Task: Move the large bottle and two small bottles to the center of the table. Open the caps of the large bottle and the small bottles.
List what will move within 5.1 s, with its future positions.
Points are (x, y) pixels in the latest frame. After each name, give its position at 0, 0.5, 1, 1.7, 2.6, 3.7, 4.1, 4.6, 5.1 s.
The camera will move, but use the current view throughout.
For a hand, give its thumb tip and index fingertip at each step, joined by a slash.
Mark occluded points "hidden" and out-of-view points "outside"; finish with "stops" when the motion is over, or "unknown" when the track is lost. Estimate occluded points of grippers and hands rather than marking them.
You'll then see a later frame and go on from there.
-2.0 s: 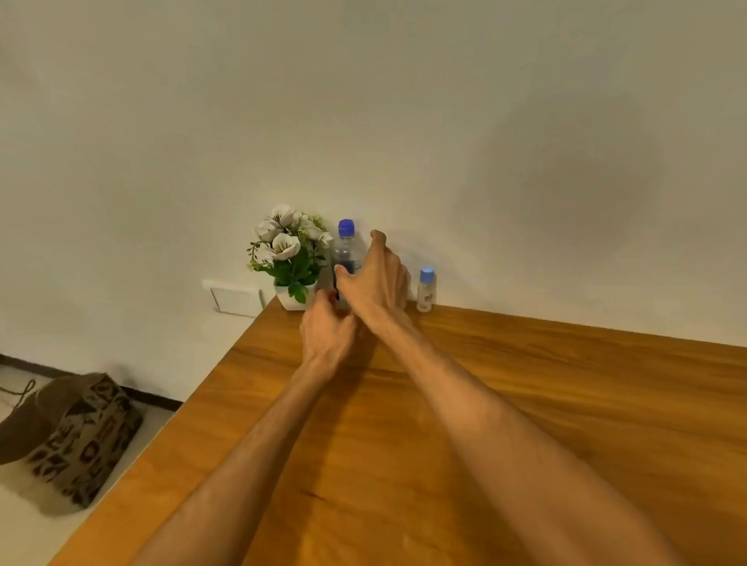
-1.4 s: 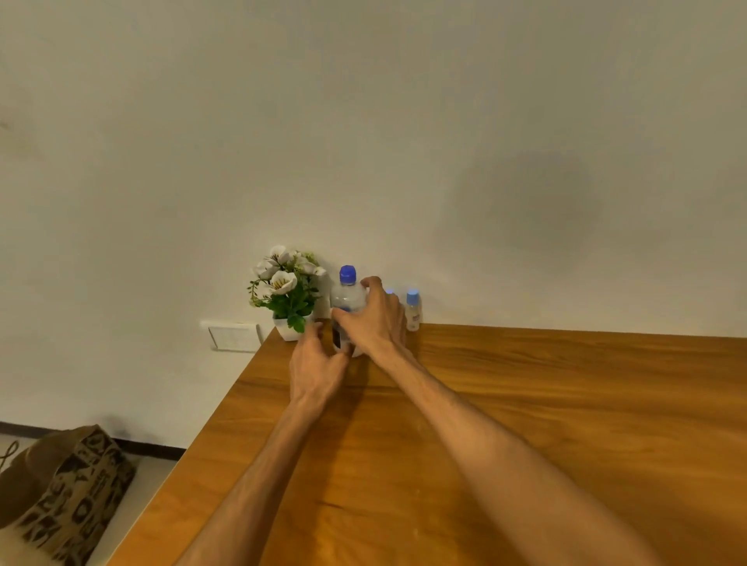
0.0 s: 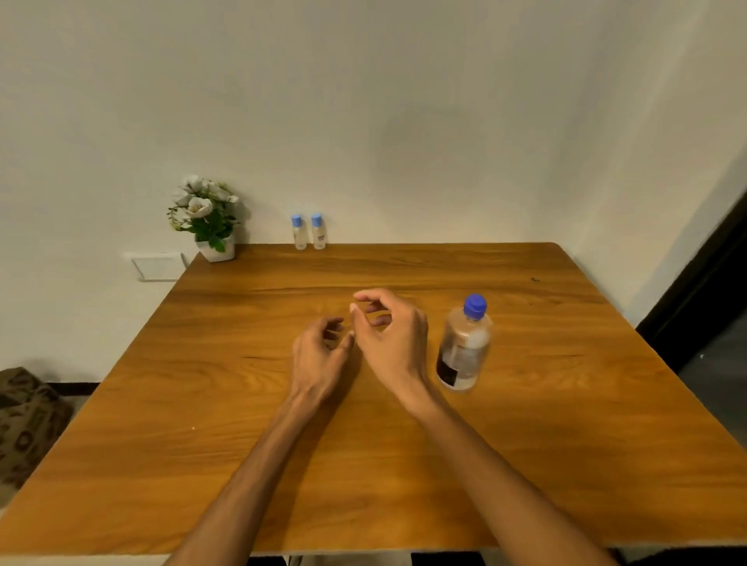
large clear plastic bottle with label: (465, 347) (465, 347) (465, 347) (465, 347) (481, 357) (532, 382) stops
dark blue bottle cap: (475, 306) (475, 306) (475, 306) (475, 306) (485, 308) (483, 392) stops
small clear bottle: (319, 237) (317, 233) (324, 253) (383, 401) (396, 408) (396, 408) (395, 407) (404, 415) (439, 414)
small clear bottle: (300, 237) (295, 231) (299, 262) (316, 402) (319, 394) stops
small light blue cap: (316, 221) (315, 220) (323, 238) (381, 376) hidden (386, 377) (393, 385) (400, 391) (439, 297)
small light blue cap: (298, 221) (296, 220) (301, 251) (315, 374) stops
left hand: (351, 333)/(342, 318) (301, 230)/(287, 227) (310, 266)/(303, 263) (336, 406)/(303, 378) (504, 315)/(497, 298) (393, 384)/(395, 360) (404, 390)/(387, 383) (411, 402)/(403, 384) (417, 376)/(415, 385)
right hand: (354, 307)/(356, 295) (312, 234)/(327, 226) (317, 254)/(327, 249) (365, 407)/(388, 376) (466, 358)/(500, 314) (422, 409)/(429, 373) (395, 420)/(393, 399) (401, 414)/(406, 409) (418, 426)/(433, 405)

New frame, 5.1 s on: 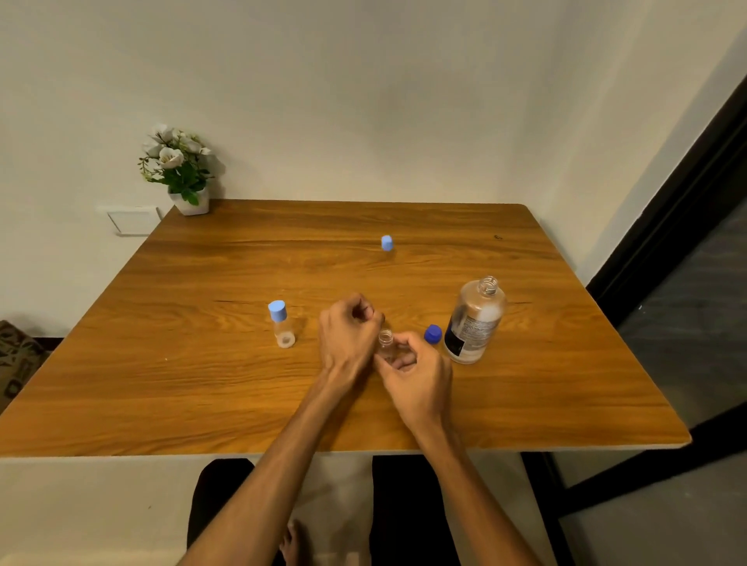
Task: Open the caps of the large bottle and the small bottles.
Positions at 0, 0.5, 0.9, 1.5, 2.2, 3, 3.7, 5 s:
small clear bottle: (388, 347) (387, 330) (349, 334) (352, 341) stops
small clear bottle: (282, 331) (282, 331) (282, 331) (282, 331) (282, 331) (282, 331) (274, 358) (281, 361)
small light blue cap: (386, 243) (386, 243) (386, 243) (380, 309) (365, 309) (368, 318) stops
small light blue cap: (278, 310) (278, 310) (278, 310) (278, 310) (278, 310) (278, 310) (266, 343) (251, 342)
left hand: (373, 317)/(370, 324) (402, 331)/(400, 313) (364, 333)/(367, 321) (368, 342)/(370, 329) (364, 349)/(366, 332) (282, 326)/(270, 299) (296, 330)/(291, 317) (361, 346)/(335, 308)
right hand: (371, 359)/(385, 341) (377, 368)/(396, 326) (391, 335)/(403, 302) (374, 314)/(372, 306) (360, 314)/(367, 305) (306, 347)/(301, 321) (275, 369)/(279, 356) (453, 351)/(479, 332)

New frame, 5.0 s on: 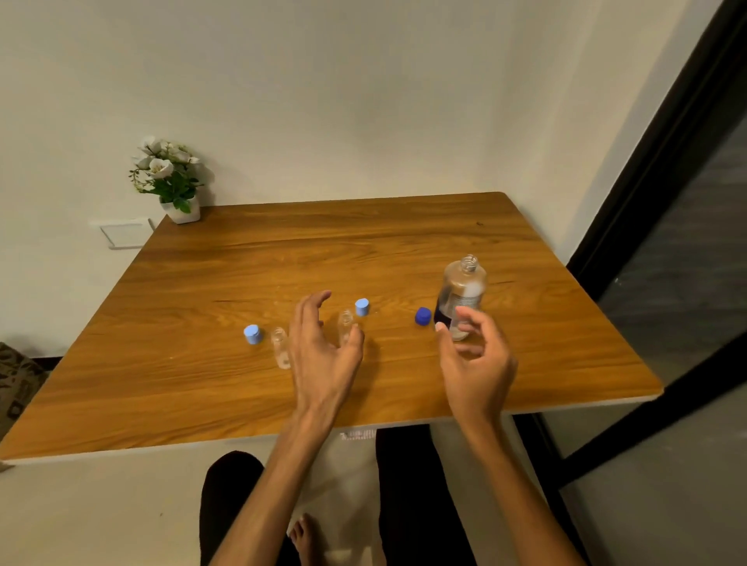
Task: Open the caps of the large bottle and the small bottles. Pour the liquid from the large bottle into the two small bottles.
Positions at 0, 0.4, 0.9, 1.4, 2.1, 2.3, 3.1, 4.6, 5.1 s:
large clear plastic bottle with label: (460, 298) (460, 295) (428, 278) (415, 268) (412, 262) (410, 262) (411, 259) (411, 253) (410, 253)
left hand: (357, 328)/(330, 295) (365, 334)/(351, 315) (382, 324)/(364, 301) (378, 323)/(350, 304) (374, 322)/(349, 304) (375, 321)/(348, 304) (374, 325)/(347, 305) stops
right hand: (441, 326)/(464, 307) (429, 307)/(471, 271) (431, 305)/(429, 239) (426, 289)/(410, 228) (428, 279)/(407, 223) (428, 279)/(403, 224) (429, 276)/(404, 219) (431, 268)/(406, 213) (430, 268)/(405, 214)

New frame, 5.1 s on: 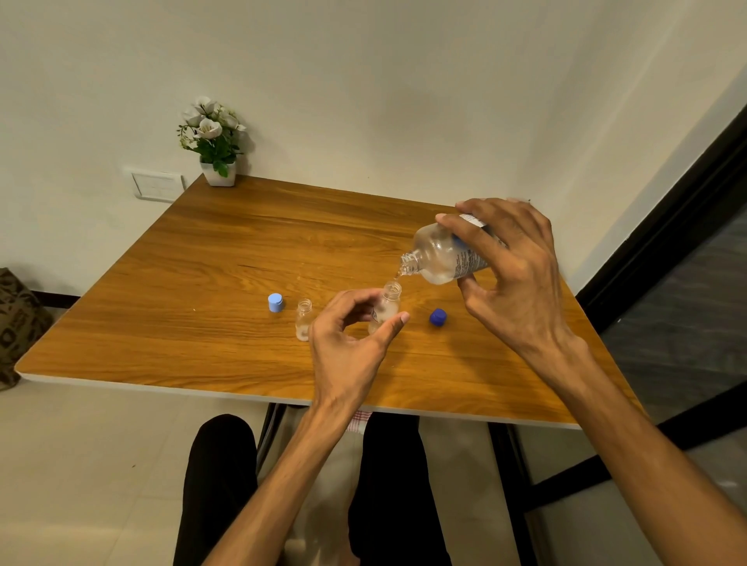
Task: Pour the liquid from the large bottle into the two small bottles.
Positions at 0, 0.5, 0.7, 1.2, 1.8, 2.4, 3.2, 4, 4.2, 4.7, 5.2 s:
large clear plastic bottle with label: (452, 250) (452, 251) (452, 251) (452, 253) (451, 262) (447, 269) (460, 309) (424, 293) (406, 285) (426, 242) (433, 230)
small clear bottle: (386, 306) (384, 306) (386, 307) (387, 307) (388, 309) (388, 309) (409, 310) (401, 316) stops
small clear bottle: (303, 320) (303, 320) (303, 320) (303, 320) (303, 320) (303, 320) (303, 320) (303, 320) (305, 321) (349, 288) (370, 285)
left hand: (403, 314)/(382, 292) (402, 315)/(381, 293) (403, 315)/(381, 293) (403, 316)/(381, 294) (404, 317)/(382, 297) (405, 319)/(384, 298) (420, 320)/(405, 303) (327, 322)/(277, 293) (321, 325)/(299, 304) (369, 299)/(347, 278) (388, 293)/(366, 271)
right hand: (466, 268)/(456, 212) (466, 270)/(455, 214) (466, 269)/(457, 214) (468, 271)/(455, 215) (464, 277)/(452, 223) (459, 286)/(448, 233) (432, 326)/(467, 282) (398, 317)/(432, 258) (386, 312)/(419, 251) (433, 269)/(433, 203) (450, 253)/(438, 190)

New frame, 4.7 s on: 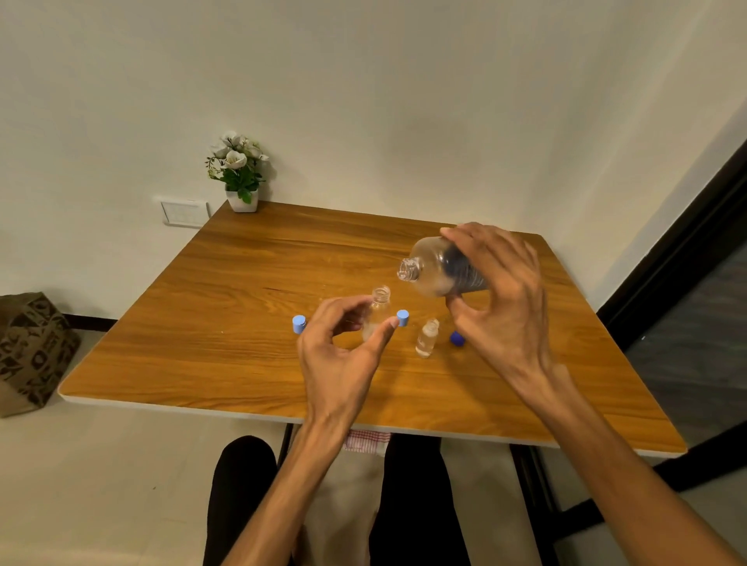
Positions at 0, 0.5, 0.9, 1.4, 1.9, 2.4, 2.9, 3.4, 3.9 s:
large clear plastic bottle with label: (448, 266) (456, 255) stops
small clear bottle: (376, 312) (396, 309) (395, 309) (395, 310) (394, 311) (393, 312) stops
left hand: (395, 322)/(373, 302) (414, 316)/(391, 295) (413, 317)/(390, 296) (413, 318)/(391, 297) (412, 321)/(390, 299) stops
right hand: (456, 292)/(455, 229) (473, 276)/(460, 217) (473, 275)/(460, 217) (475, 273)/(459, 217) (475, 270)/(459, 216) (474, 268)/(459, 215) stops

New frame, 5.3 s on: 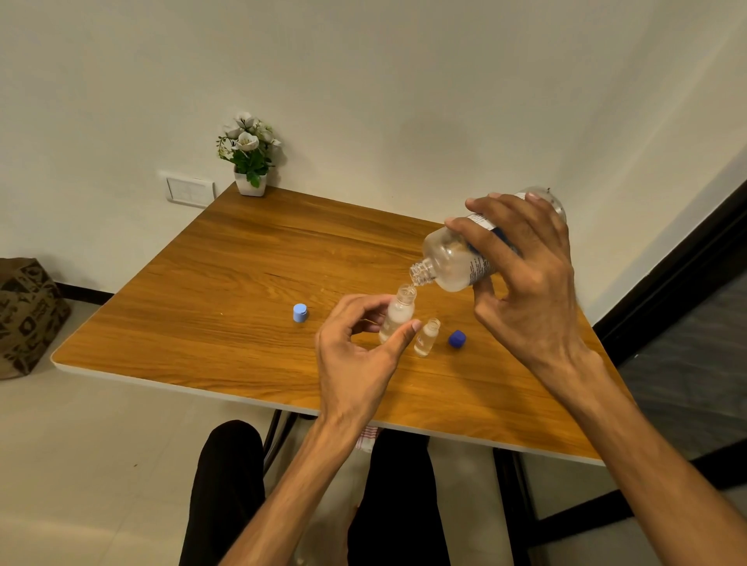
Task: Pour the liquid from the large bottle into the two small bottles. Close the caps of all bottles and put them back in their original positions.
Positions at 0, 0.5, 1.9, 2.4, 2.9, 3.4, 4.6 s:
large clear plastic bottle with label: (467, 252) (465, 251) (460, 256) (472, 290) (491, 341) (498, 353) (537, 365)
dark blue bottle cap: (456, 338) (456, 338) (456, 338) (456, 338) (456, 338) (456, 338) (558, 324)
small clear bottle: (398, 314) (396, 313) (395, 314) (400, 315) (364, 325) stops
left hand: (417, 323)/(398, 300) (415, 323)/(395, 300) (412, 324)/(391, 300) (416, 325)/(397, 302) (377, 333)/(359, 315) (407, 336)/(390, 310) (582, 329)/(543, 321)
right hand: (488, 264)/(468, 215) (488, 263)/(466, 215) (478, 268)/(459, 221) (448, 317)/(482, 255) (462, 348)/(505, 317) (468, 361)/(510, 332) (505, 366)/(547, 336)

